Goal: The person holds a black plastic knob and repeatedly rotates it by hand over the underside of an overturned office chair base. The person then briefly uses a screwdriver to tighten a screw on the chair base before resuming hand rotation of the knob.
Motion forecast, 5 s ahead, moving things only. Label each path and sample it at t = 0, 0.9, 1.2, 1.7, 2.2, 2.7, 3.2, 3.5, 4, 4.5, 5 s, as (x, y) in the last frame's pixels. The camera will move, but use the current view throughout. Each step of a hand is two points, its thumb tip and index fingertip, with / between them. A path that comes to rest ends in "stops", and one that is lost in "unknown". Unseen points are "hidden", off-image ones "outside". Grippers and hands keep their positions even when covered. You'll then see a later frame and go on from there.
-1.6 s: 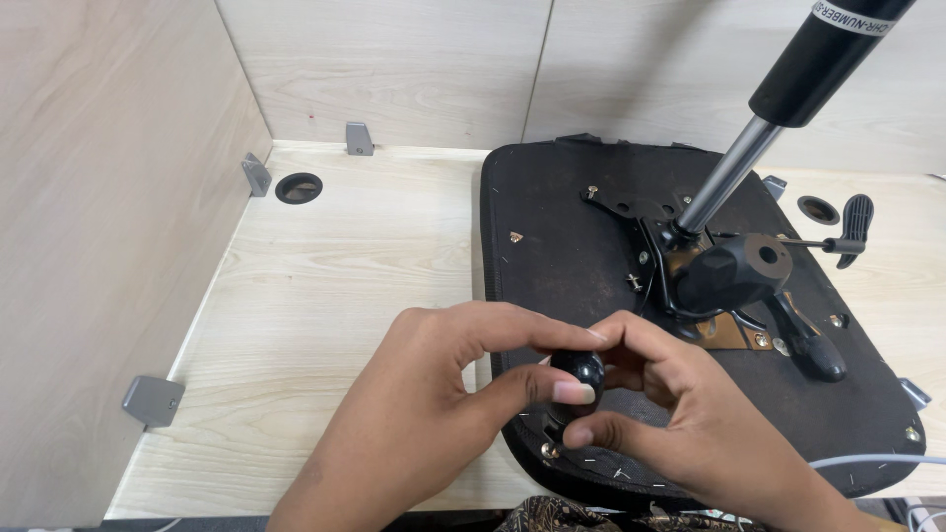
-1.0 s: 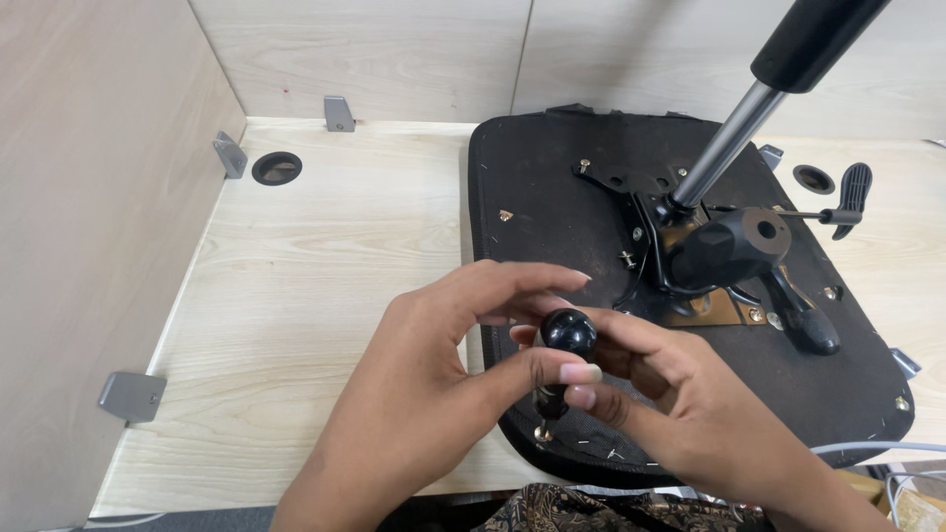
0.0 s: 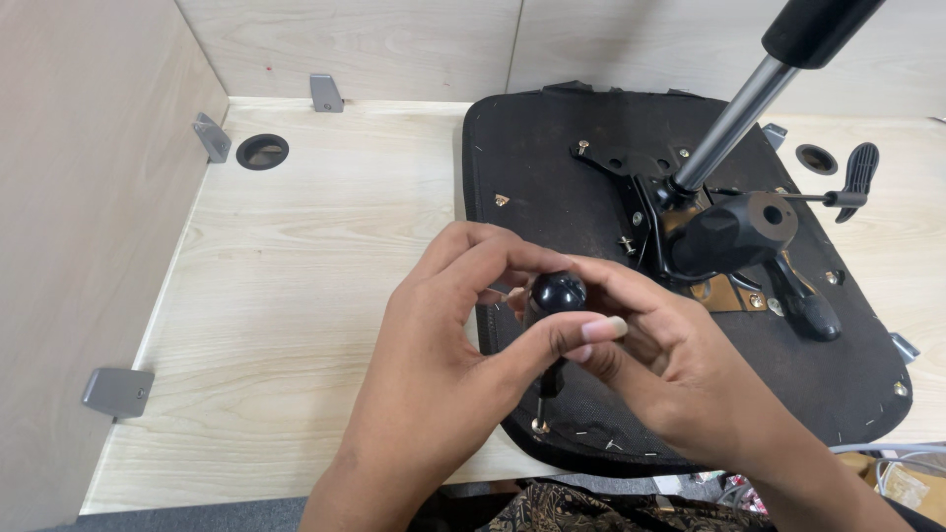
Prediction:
black-handled screwdriver: (554, 318) (564, 329) (559, 323) (577, 318) (576, 308) (591, 303) (575, 309) (567, 325) (574, 332) (588, 346) (602, 345)
left hand: (605, 325)/(570, 274) (571, 317)/(605, 277) (584, 322)/(594, 259) (619, 346)/(621, 279) (583, 318)/(615, 266) (611, 315)/(630, 249) (609, 319)/(606, 278) (623, 350)/(578, 300) (608, 360)/(619, 278) (641, 386)/(583, 319) (628, 372)/(632, 314)
right hand: (573, 345)/(544, 272) (564, 360)/(557, 279) (572, 368)/(550, 289) (568, 356)/(563, 290) (565, 358)/(551, 286) (567, 369)/(577, 273) (565, 353)/(564, 302) (569, 386)/(550, 309) (578, 381)/(563, 263) (577, 391)/(569, 300) (599, 405)/(582, 302)

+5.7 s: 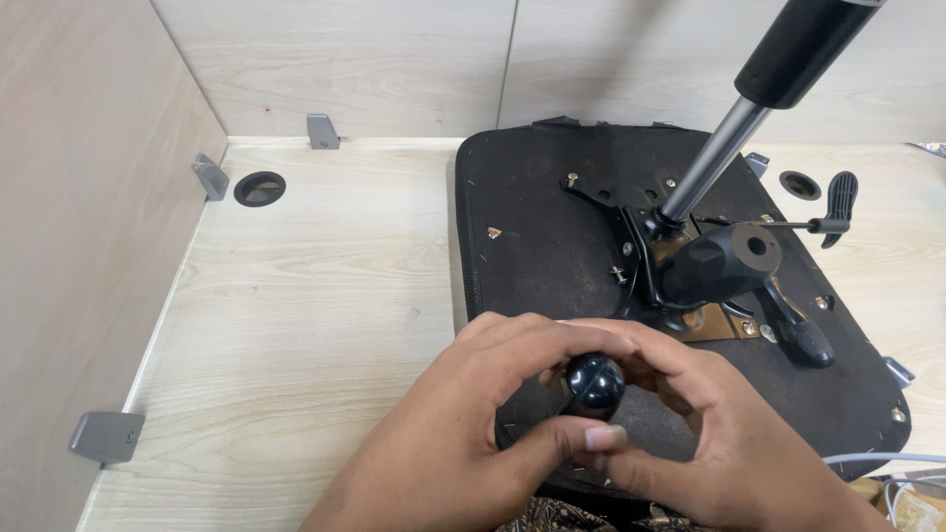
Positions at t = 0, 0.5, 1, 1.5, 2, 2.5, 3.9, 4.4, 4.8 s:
black-handled screwdriver: (587, 396) (584, 400) (558, 387) (577, 397) (583, 406) (587, 403) (590, 409) (592, 416) (597, 413)
left hand: (624, 444)/(624, 356) (643, 459)/(577, 347) (612, 432)/(573, 300) (589, 441)/(578, 335) (585, 442)/(573, 366) (597, 450)/(588, 376) (599, 457)/(592, 399) (597, 460)/(585, 406) (597, 467)/(611, 386)
right hand: (602, 454)/(575, 346) (583, 450)/(589, 310) (637, 426)/(579, 354) (569, 430)/(594, 381) (593, 455)/(577, 369) (596, 418)/(574, 353) (579, 446)/(561, 364) (579, 459)/(573, 397) (613, 429)/(593, 380)

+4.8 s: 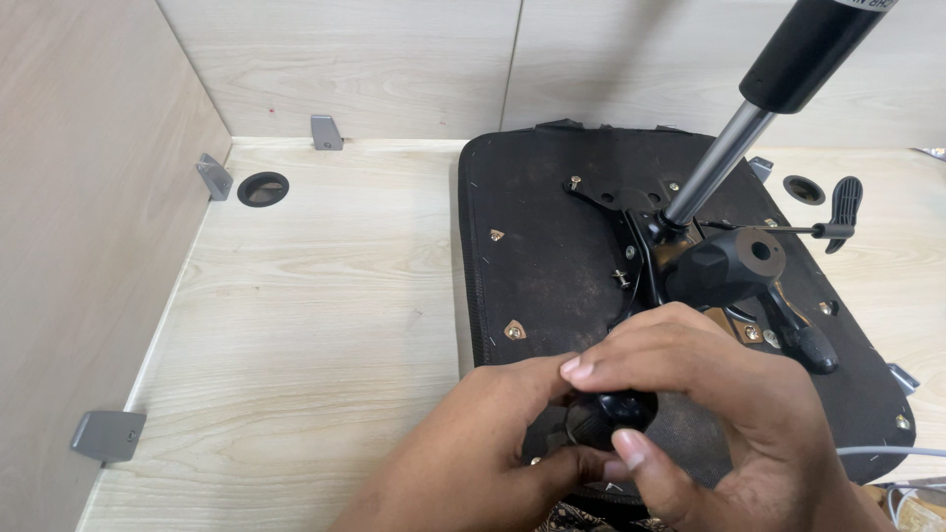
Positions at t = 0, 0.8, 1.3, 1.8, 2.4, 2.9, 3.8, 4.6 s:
black-handled screwdriver: (602, 417) (592, 434) (595, 427) (601, 421) (591, 437) (598, 422) (590, 427) (603, 431)
left hand: (601, 471)/(615, 390) (610, 468)/(601, 411) (593, 470)/(610, 405) (610, 474)/(603, 397) (602, 484)/(603, 431) (590, 469)/(588, 412) (593, 473)/(581, 427) (619, 482)/(615, 396)
right hand: (617, 433)/(598, 384) (581, 487)/(572, 414) (593, 468)/(588, 400) (614, 434)/(592, 384) (594, 460)/(580, 410) (578, 466)/(605, 371) (596, 462)/(581, 381) (627, 447)/(596, 400)

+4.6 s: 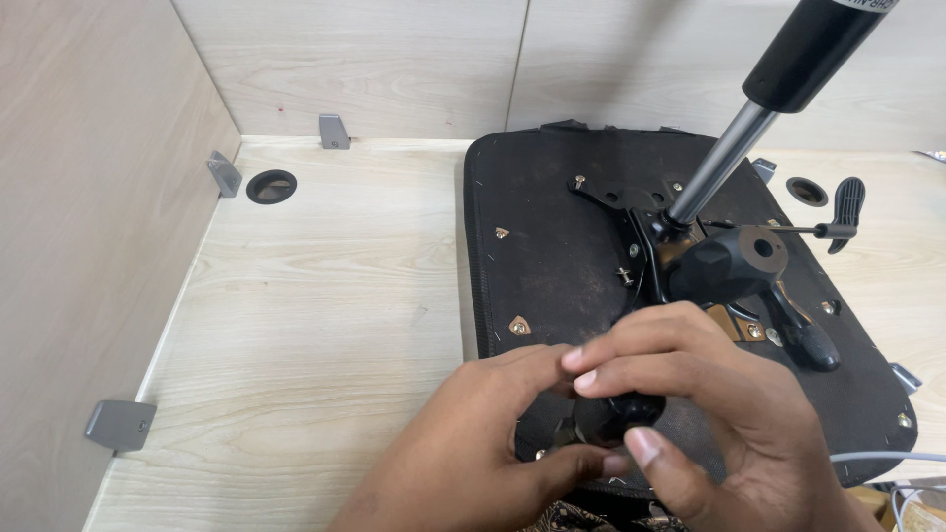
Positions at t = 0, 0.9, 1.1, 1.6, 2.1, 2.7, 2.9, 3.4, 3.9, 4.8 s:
black-handled screwdriver: (606, 418) (593, 392) (587, 385) (594, 384) (581, 396) (595, 384) (586, 391) (591, 404) (604, 396) (601, 393)
left hand: (621, 467)/(618, 385) (613, 437)/(637, 336) (620, 421)/(612, 343) (606, 428)/(611, 334) (635, 449)/(570, 385) (612, 433)/(637, 330) (636, 432)/(600, 345) (631, 448)/(634, 361) (624, 441)/(652, 342) (669, 429)/(632, 373)
right hand: (629, 433)/(599, 388) (624, 404)/(592, 361) (608, 434)/(583, 357) (625, 403)/(617, 346) (587, 467)/(588, 344) (618, 457)/(591, 336) (572, 444)/(565, 359) (591, 467)/(577, 381) (612, 460)/(591, 381) (592, 447)/(596, 373)

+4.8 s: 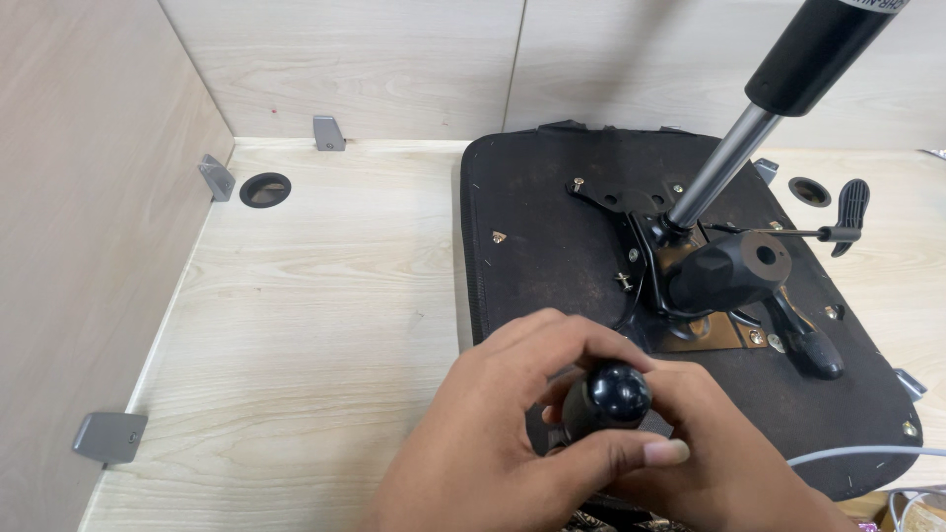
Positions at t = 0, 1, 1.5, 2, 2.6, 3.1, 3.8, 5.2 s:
black-handled screwdriver: (602, 406) (590, 410) (588, 394) (602, 419) (595, 431) (611, 403) (615, 395) (636, 393)
left hand: (673, 452)/(634, 389) (674, 461)/(631, 360) (605, 433)/(657, 329) (640, 473)/(603, 396) (659, 482)/(613, 409) (659, 464)/(654, 386) (671, 454)/(656, 367) (682, 455)/(664, 363)
right hand: (592, 461)/(597, 383) (592, 471)/(580, 408) (583, 455)/(573, 402) (590, 475)/(575, 401) (606, 458)/(599, 385) (591, 466)/(580, 408) (599, 469)/(566, 403) (605, 460)/(578, 404)

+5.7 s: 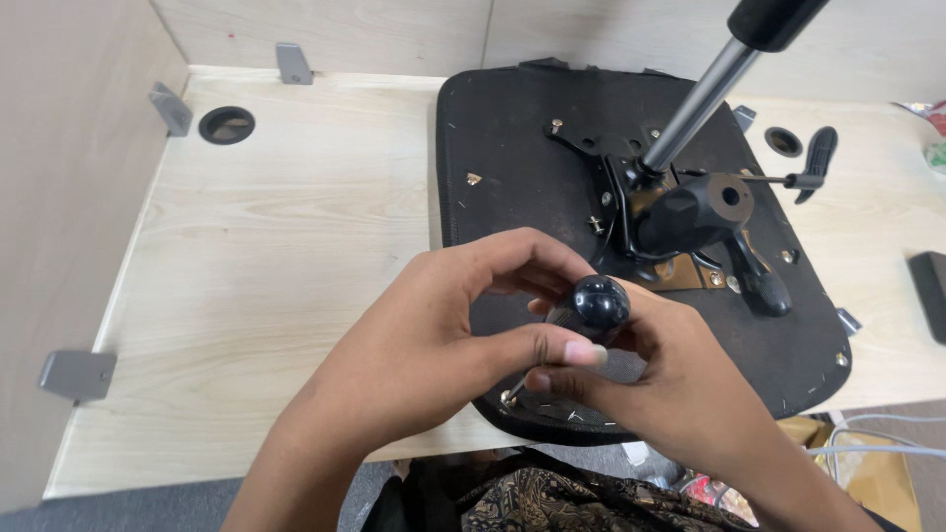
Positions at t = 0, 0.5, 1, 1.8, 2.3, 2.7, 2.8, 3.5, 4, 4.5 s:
black-handled screwdriver: (581, 322) (565, 314) (560, 317) (571, 327) (574, 300) (562, 297) (566, 300) (569, 305) (575, 310) (591, 319)
left hand: (594, 359)/(587, 301) (592, 363)/(579, 303) (579, 347)/(577, 299) (573, 325)/(618, 252) (627, 336)/(602, 226) (587, 318)/(580, 275) (600, 335)/(577, 274) (621, 358)/(584, 288) (621, 357)/(612, 285) (598, 359)/(625, 297)
right hand: (553, 374)/(545, 317) (538, 359)/(543, 308) (542, 392)/(529, 324) (538, 384)/(533, 337) (536, 376)/(540, 332) (537, 367)/(521, 304) (539, 371)/(526, 336) (538, 381)/(527, 329) (545, 380)/(523, 321) (550, 372)/(531, 315)

